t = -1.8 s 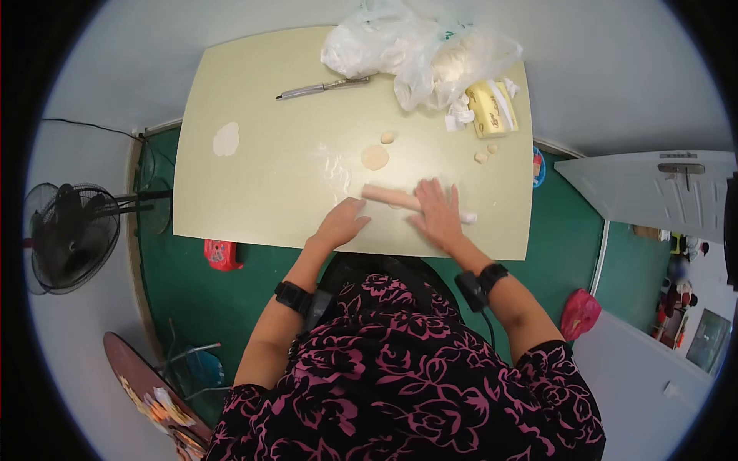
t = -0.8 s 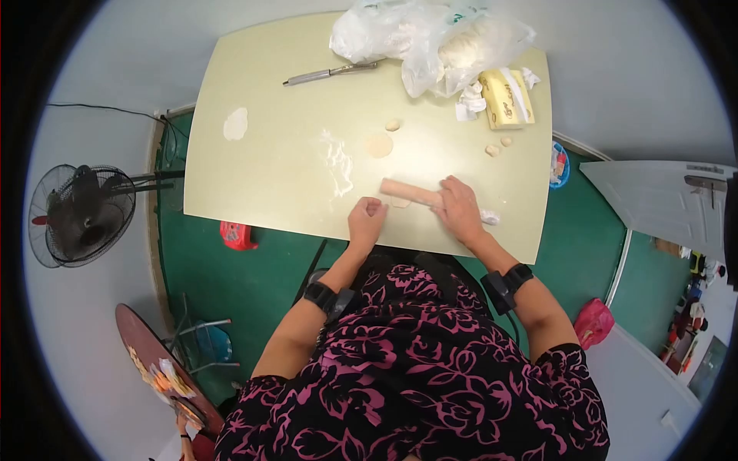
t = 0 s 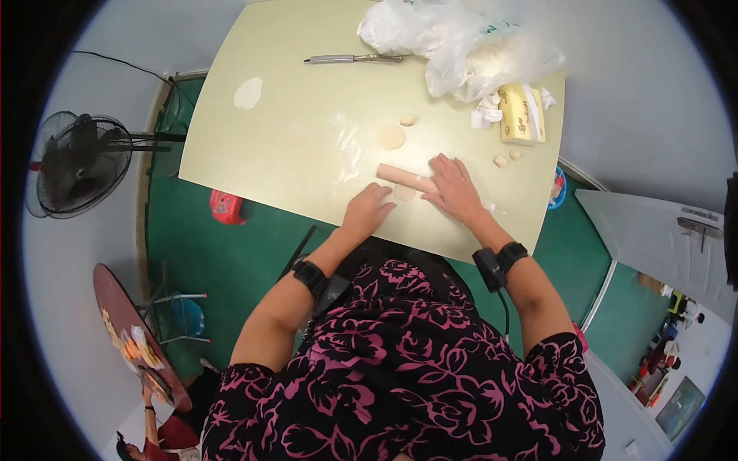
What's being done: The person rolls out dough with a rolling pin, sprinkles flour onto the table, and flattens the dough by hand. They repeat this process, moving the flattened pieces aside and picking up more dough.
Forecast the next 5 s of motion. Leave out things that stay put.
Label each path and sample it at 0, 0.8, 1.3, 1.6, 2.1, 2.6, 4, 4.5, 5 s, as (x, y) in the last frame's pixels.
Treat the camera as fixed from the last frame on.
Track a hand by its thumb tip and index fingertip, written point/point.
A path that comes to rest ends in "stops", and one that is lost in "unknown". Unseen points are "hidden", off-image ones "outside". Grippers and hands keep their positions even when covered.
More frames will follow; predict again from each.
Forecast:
wooden rolling pin: (438, 188) (443, 204) (445, 195) (442, 198) (441, 192) (472, 208) (451, 198) (476, 206) (455, 214)
left hand: (393, 206)/(389, 192) (402, 221)/(408, 196) (395, 232)/(402, 206) (391, 232)/(398, 211) (385, 212)/(386, 197) (412, 189)/(407, 179) (383, 202)/(381, 203) (411, 186)/(404, 177) (394, 201)/(385, 196)
right hand: (427, 194)/(436, 171) (431, 211)/(442, 192) (431, 192)/(442, 165) (426, 202)/(436, 171) (425, 198)/(434, 176) (460, 213)/(473, 200) (432, 186)/(452, 153) (459, 206)/(473, 194) (434, 219)/(447, 202)

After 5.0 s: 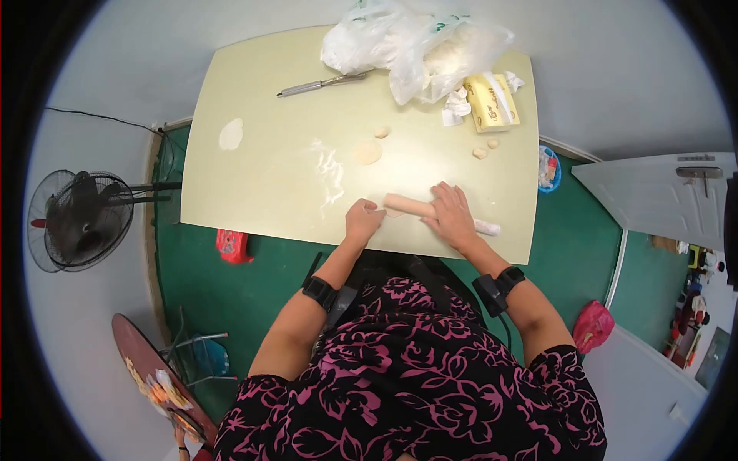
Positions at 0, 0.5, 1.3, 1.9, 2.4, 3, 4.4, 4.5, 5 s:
wooden rolling pin: (443, 213) (442, 204) (451, 209) (472, 206) (473, 206) (472, 201) stops
flat round piece of dough: (394, 206) (394, 206) (394, 206) (398, 202) (401, 198) (395, 199) (402, 179) (409, 198) (400, 202)
left hand: (383, 211)/(374, 208) (364, 208)/(361, 209) (387, 201)/(372, 172) (420, 240)/(414, 195) (413, 241)/(404, 198) (396, 240)/(394, 201) (393, 193)/(399, 186) (398, 221)/(405, 212) (406, 244)/(407, 203)
right hand: (424, 222)/(433, 203) (418, 207)/(427, 172) (440, 217)/(446, 200) (460, 209)/(471, 198) (460, 207)/(471, 197) (459, 204)/(470, 193) stops

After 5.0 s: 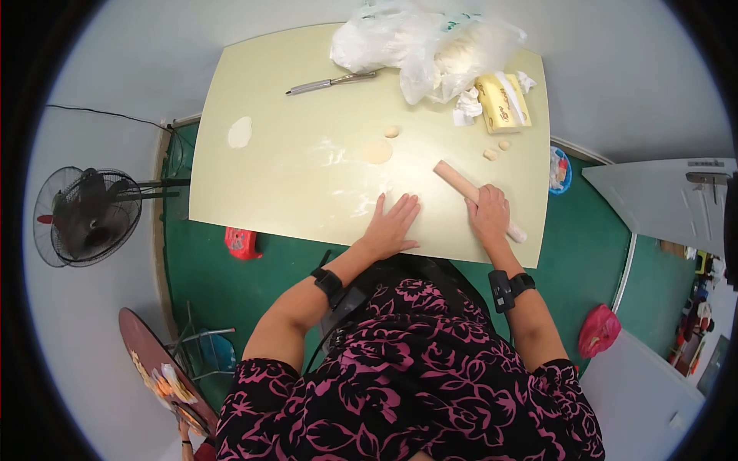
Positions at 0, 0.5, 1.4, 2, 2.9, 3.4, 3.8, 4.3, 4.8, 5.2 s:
wooden rolling pin: (482, 201) (482, 200) (481, 200) (469, 203) (456, 204) (457, 211) (456, 213) (458, 197) (458, 193) (477, 199)
flat round piece of dough: (410, 203) (402, 207) (407, 199) (412, 192) (412, 191) (412, 191) (412, 191) (412, 191) (412, 191) (430, 201)
left hand: (415, 246)/(417, 205) (391, 209)/(369, 172) (407, 241)/(392, 198) (413, 237)/(403, 199) (413, 237)/(407, 201) (421, 244)/(420, 207) (420, 247)/(419, 212) (420, 244)/(420, 214) (418, 241)/(416, 209) (427, 233)/(431, 198)
right hand: (469, 202)/(480, 193) (469, 201)/(480, 192) (468, 200)/(480, 191) (454, 207)/(465, 192) (444, 211)/(450, 193) (444, 215)/(452, 194) (436, 221)/(444, 192) (442, 195)/(454, 169) (443, 196)/(452, 176) (464, 201)/(476, 188)

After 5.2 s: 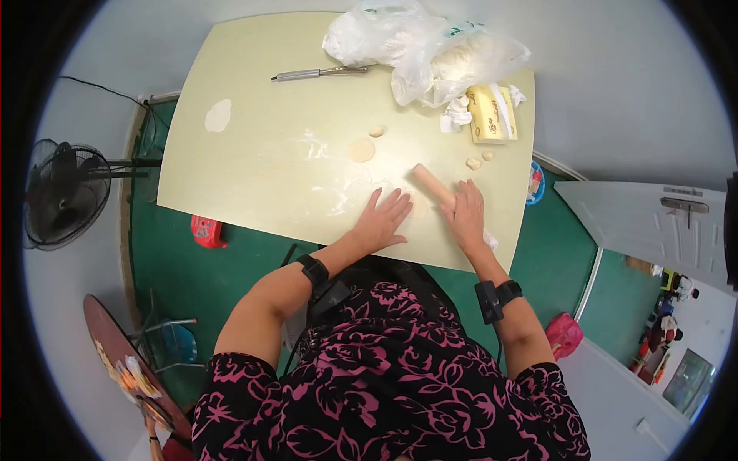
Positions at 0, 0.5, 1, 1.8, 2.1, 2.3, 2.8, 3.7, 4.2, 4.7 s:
wooden rolling pin: (457, 206) (445, 212) (438, 221) (454, 205) (435, 219) (437, 207) (432, 222) (434, 203) (429, 212) (423, 218)
flat round piece of dough: (413, 206) (410, 208) (410, 208) (402, 197) (396, 207) stops
left hand: (404, 236)/(411, 202) (402, 252)/(403, 214) (402, 250)/(404, 214) (408, 247)/(412, 212) (398, 272)/(408, 235) (398, 266)/(407, 233) (388, 259)/(396, 228) (403, 275)/(404, 228) (394, 273)/(400, 235) (394, 269)/(393, 229)
right hand: (443, 207)/(456, 195) (431, 202)/(451, 180) (416, 224)/(433, 194) (437, 204)/(449, 190) (414, 225)/(421, 201) (419, 201)/(431, 173) (413, 227)/(422, 202) (417, 192)/(428, 168) (412, 212)/(422, 194) (407, 219)/(418, 203)

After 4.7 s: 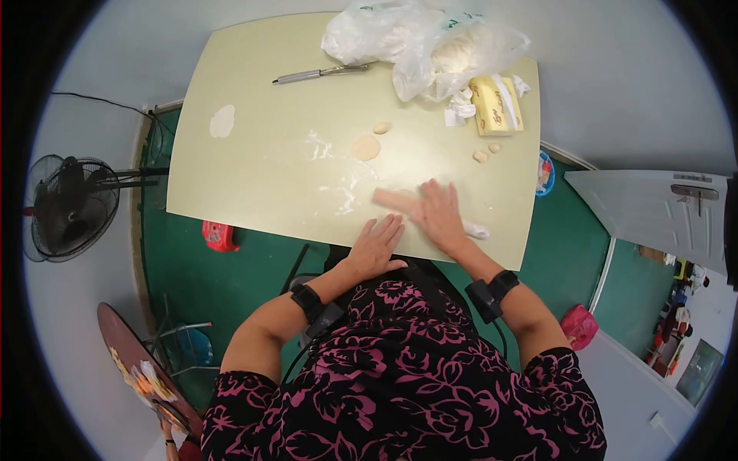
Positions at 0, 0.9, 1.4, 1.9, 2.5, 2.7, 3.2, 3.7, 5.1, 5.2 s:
wooden rolling pin: (431, 213) (430, 209) (435, 205) (460, 208) (433, 214) (441, 193) (439, 197) (446, 185) (446, 202) (442, 213)
left hand: (404, 266)/(401, 226) (401, 266)/(400, 229) (402, 256)/(400, 220) (418, 249)/(410, 207) (409, 259)/(406, 217) (408, 261)/(407, 219) (407, 258)/(407, 218) (413, 243)/(409, 208) (411, 258)/(412, 220) (411, 261)/(412, 223)
right hand: (416, 215)/(426, 199) (411, 202)/(423, 168) (423, 208)/(429, 192) (446, 210)/(457, 198) (414, 224)/(424, 192) (430, 180)/(448, 151) (419, 198)/(435, 163) (426, 190)/(434, 166) (425, 203)/(438, 172) (416, 226)/(427, 194)

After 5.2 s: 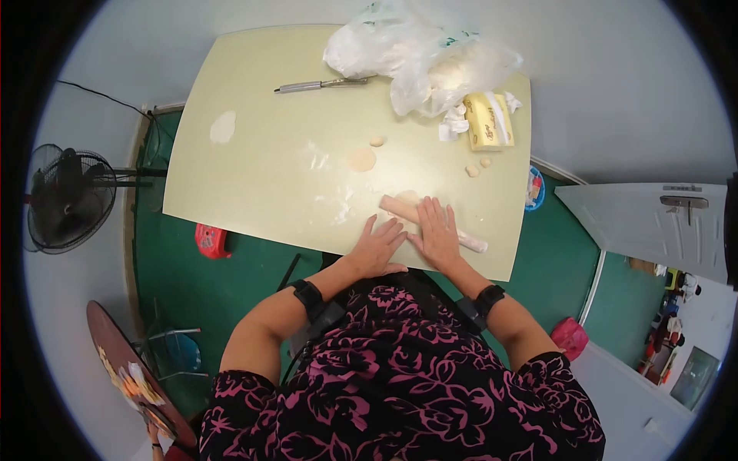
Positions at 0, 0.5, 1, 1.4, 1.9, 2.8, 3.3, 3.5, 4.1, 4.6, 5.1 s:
wooden rolling pin: (434, 224) (455, 204) (445, 229) (441, 229) (438, 234) (445, 224) (468, 233) (464, 230) (442, 227) stops
flat round piece of dough: (404, 205) (407, 204) (414, 213) (414, 213) (414, 213) (414, 213) (421, 214) (413, 213) (406, 218) stops
left hand: (403, 269)/(405, 233) (421, 238)/(415, 202) (404, 279)/(415, 242) (408, 272)/(415, 236) (401, 264)/(406, 233) (402, 247)/(404, 220) (417, 205)/(413, 196) (406, 205)/(399, 197) (386, 227)/(377, 225) (402, 256)/(406, 230) (399, 272)/(412, 242)
right hand: (409, 236)/(419, 205) (444, 205)/(457, 194) (435, 235)/(445, 220) (426, 226)/(442, 202) (421, 241)/(435, 216) (437, 228)/(448, 214) (458, 237)/(473, 224) (453, 234)/(469, 221) (430, 225)/(444, 201) (429, 235)/(438, 217) (430, 232)/(440, 219)

